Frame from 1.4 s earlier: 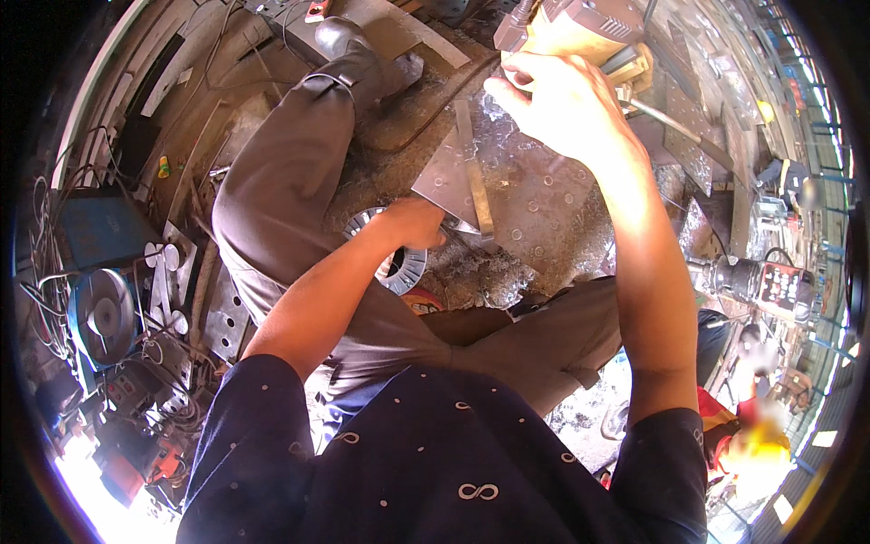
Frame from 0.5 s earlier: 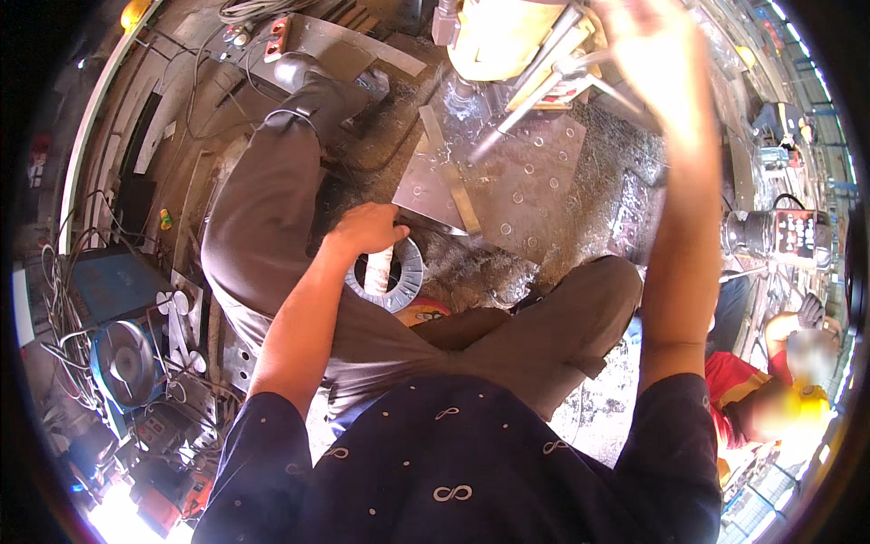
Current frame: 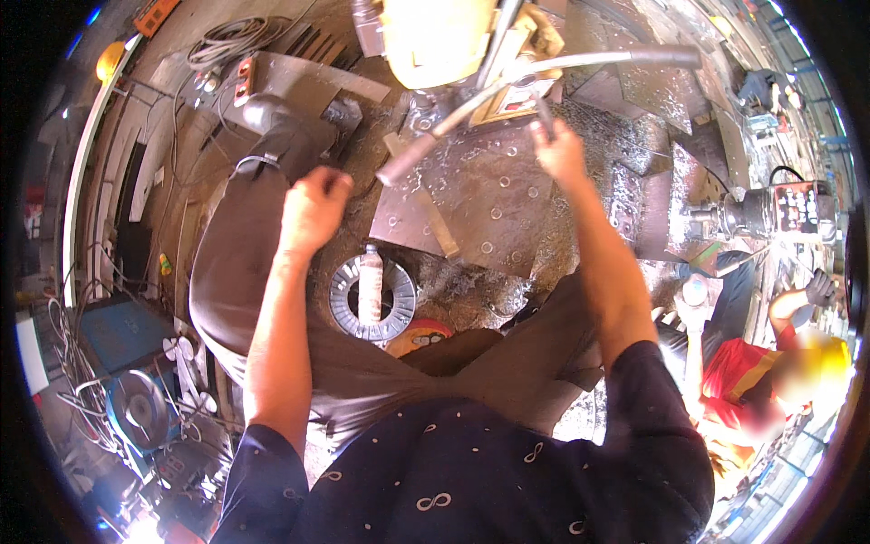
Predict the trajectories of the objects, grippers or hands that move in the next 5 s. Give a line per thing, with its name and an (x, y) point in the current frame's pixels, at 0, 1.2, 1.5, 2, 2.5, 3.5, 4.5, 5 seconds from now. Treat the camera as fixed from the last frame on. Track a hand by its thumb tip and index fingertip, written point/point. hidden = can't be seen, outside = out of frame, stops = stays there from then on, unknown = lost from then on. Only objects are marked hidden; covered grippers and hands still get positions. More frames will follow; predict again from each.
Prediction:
yellow magnetic drill press: (455, 48) (401, 47) (392, 40) (388, 45) (386, 46) (401, 53) (419, 60) (427, 54)
flat metal strip: (424, 199) (413, 184) (400, 177) (399, 182) (395, 183) (412, 198) (398, 222) (401, 232)
left hand: (345, 182)/(336, 184) (439, 237)/(412, 231) (413, 211)/(417, 219) (413, 210)/(417, 220) (401, 213)/(407, 226) (402, 246)/(394, 250) (425, 247)/(417, 257) (350, 175)/(347, 186)
right hand: (534, 128)/(550, 112) (491, 137)/(492, 127) (491, 135)/(493, 127) (488, 136)/(489, 126) (489, 135)/(489, 126) (493, 136)/(489, 126) (508, 135)/(507, 124) (589, 112)/(589, 102)

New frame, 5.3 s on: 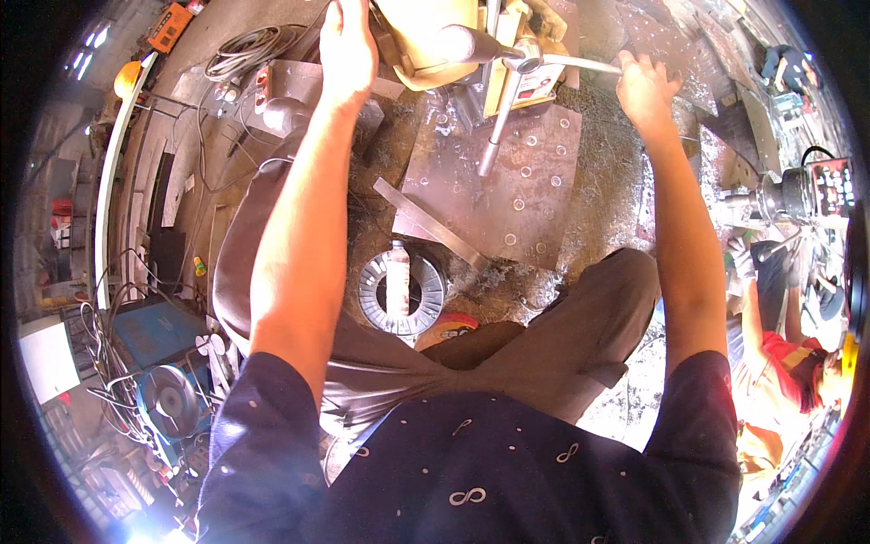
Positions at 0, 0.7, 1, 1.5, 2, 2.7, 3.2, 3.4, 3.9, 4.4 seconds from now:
yellow magnetic drill press: (446, 48) (410, 56) (432, 68) (444, 81) (434, 80) (431, 86) (440, 85) (430, 86) (444, 87) (440, 87)
left hand: outside/(364, 8) (312, 40)/(321, 51) (347, 64)/(346, 78) (372, 88)/(359, 98) (358, 76)/(356, 81) (368, 82)/(356, 95) (368, 87)/(362, 92) (363, 85)/(357, 92) (379, 88)/(363, 99) (380, 89)/(363, 98)
right hand: (627, 75)/(624, 61) (591, 88)/(599, 67) (574, 66)/(603, 33) (586, 72)/(592, 56) (604, 71)/(604, 58) (605, 68)/(607, 51) (602, 59)/(604, 39) (591, 53)/(602, 32) (592, 40)/(609, 33) (528, 63)/(556, 43)

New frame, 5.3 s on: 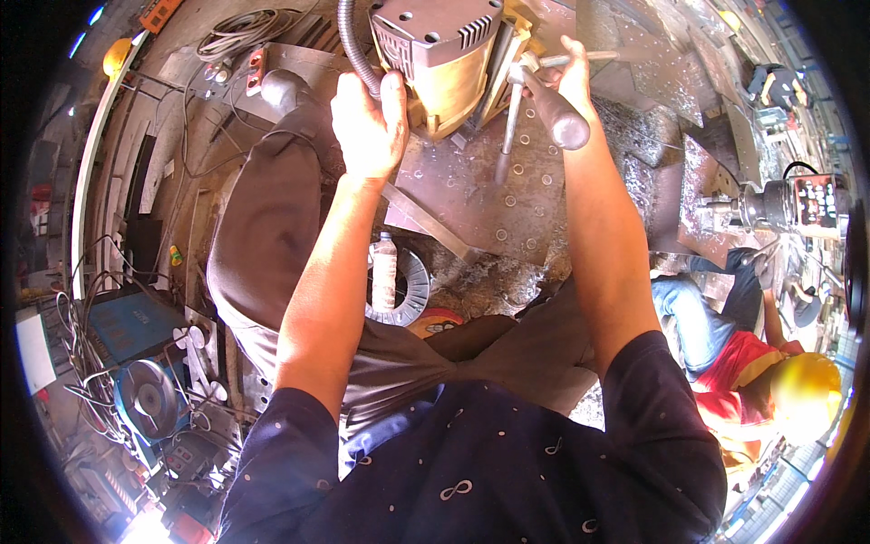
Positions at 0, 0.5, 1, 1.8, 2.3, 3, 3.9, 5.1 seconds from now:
yellow magnetic drill press: (449, 82) (451, 82) (443, 80) (450, 78) (452, 79) (452, 81) (456, 62) (438, 115)
left hand: (397, 79)/(378, 85) (396, 76)/(380, 86) (398, 74)/(380, 84) (417, 79)/(389, 86) (414, 78)/(387, 89) (416, 79)/(388, 89) (390, 85)/(375, 83) (400, 69)/(383, 72)
right hand: (561, 40)/(545, 57) (570, 37)/(552, 53) (464, 157)/(468, 127) (472, 208)/(503, 176) (471, 208)/(501, 181) (469, 211)/(496, 183) (458, 224)/(476, 195) (453, 201)/(469, 181)

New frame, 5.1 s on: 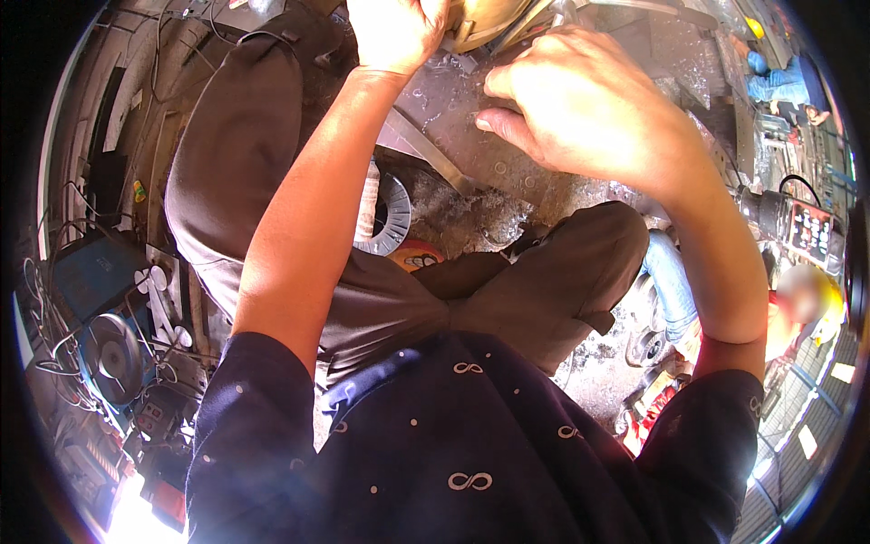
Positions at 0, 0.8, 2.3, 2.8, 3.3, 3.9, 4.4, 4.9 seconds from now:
yellow magnetic drill press: (487, 19) (486, 25) (485, 21) outside outside outside outside outside
right hand: (493, 116)/(513, 97) (490, 121)/(510, 102) outside (566, 42)/(563, 25) (565, 36)/(547, 35) (629, 39)/(649, 37) (673, 92)/(682, 101) (679, 103)/(726, 109)

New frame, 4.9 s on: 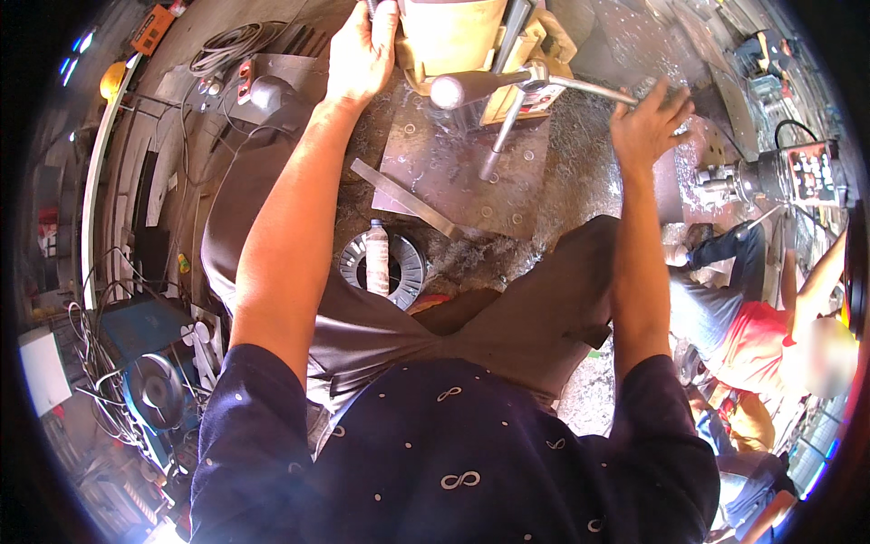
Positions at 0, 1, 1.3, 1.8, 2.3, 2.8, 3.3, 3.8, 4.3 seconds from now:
yellow magnetic drill press: (455, 44) (467, 67) (473, 72) stops
left hand: (391, 7)/(382, 16) (408, 48)/(395, 55) (419, 58)/(408, 58) (412, 55)/(403, 56) (416, 56)/(401, 62) (420, 59)/(403, 61) (421, 61)/(400, 66) (418, 61)/(404, 60) (422, 61)/(400, 67)
right hand: (621, 92)/(664, 75) (621, 87)/(623, 77) (623, 79)/(623, 66) (614, 82)/(621, 63) (604, 61)/(613, 74) (594, 58)/(582, 73) (593, 50)/(592, 64) stops

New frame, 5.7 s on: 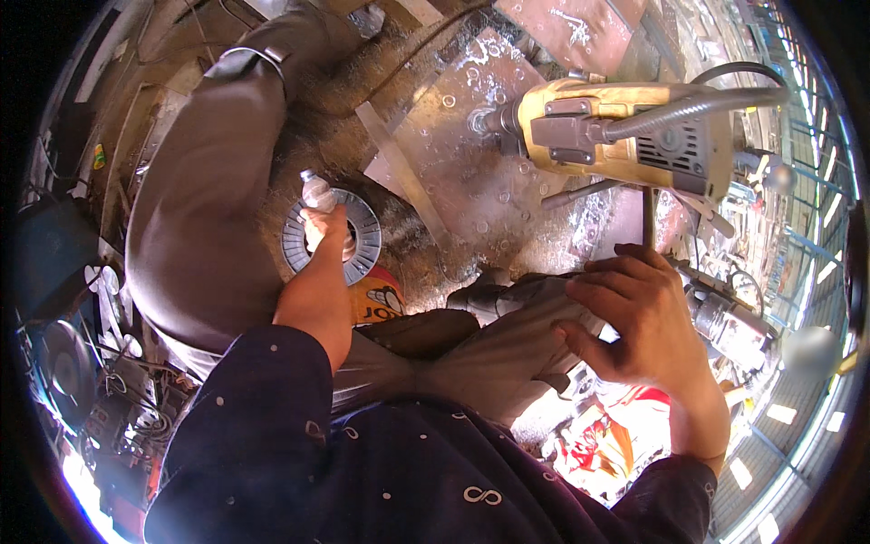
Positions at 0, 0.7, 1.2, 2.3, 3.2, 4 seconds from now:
yellow magnetic drill press: (612, 136) (646, 162) (644, 159) (642, 154) (635, 144) (636, 149)
small plastic bottle: (322, 207) (418, 206) (415, 214) (332, 208) (328, 229) (328, 229)
left hand: (342, 205)/(311, 212) (432, 220)/(403, 187) (424, 227)/(403, 196) (358, 205)/(342, 206) (405, 281)/(389, 268) (416, 259)/(403, 241)
right hand: (565, 329)/(581, 303) (557, 297)/(575, 266) (553, 299)/(573, 267) (553, 303)/(577, 285) (544, 293)/(569, 279) (536, 294)/(564, 284)

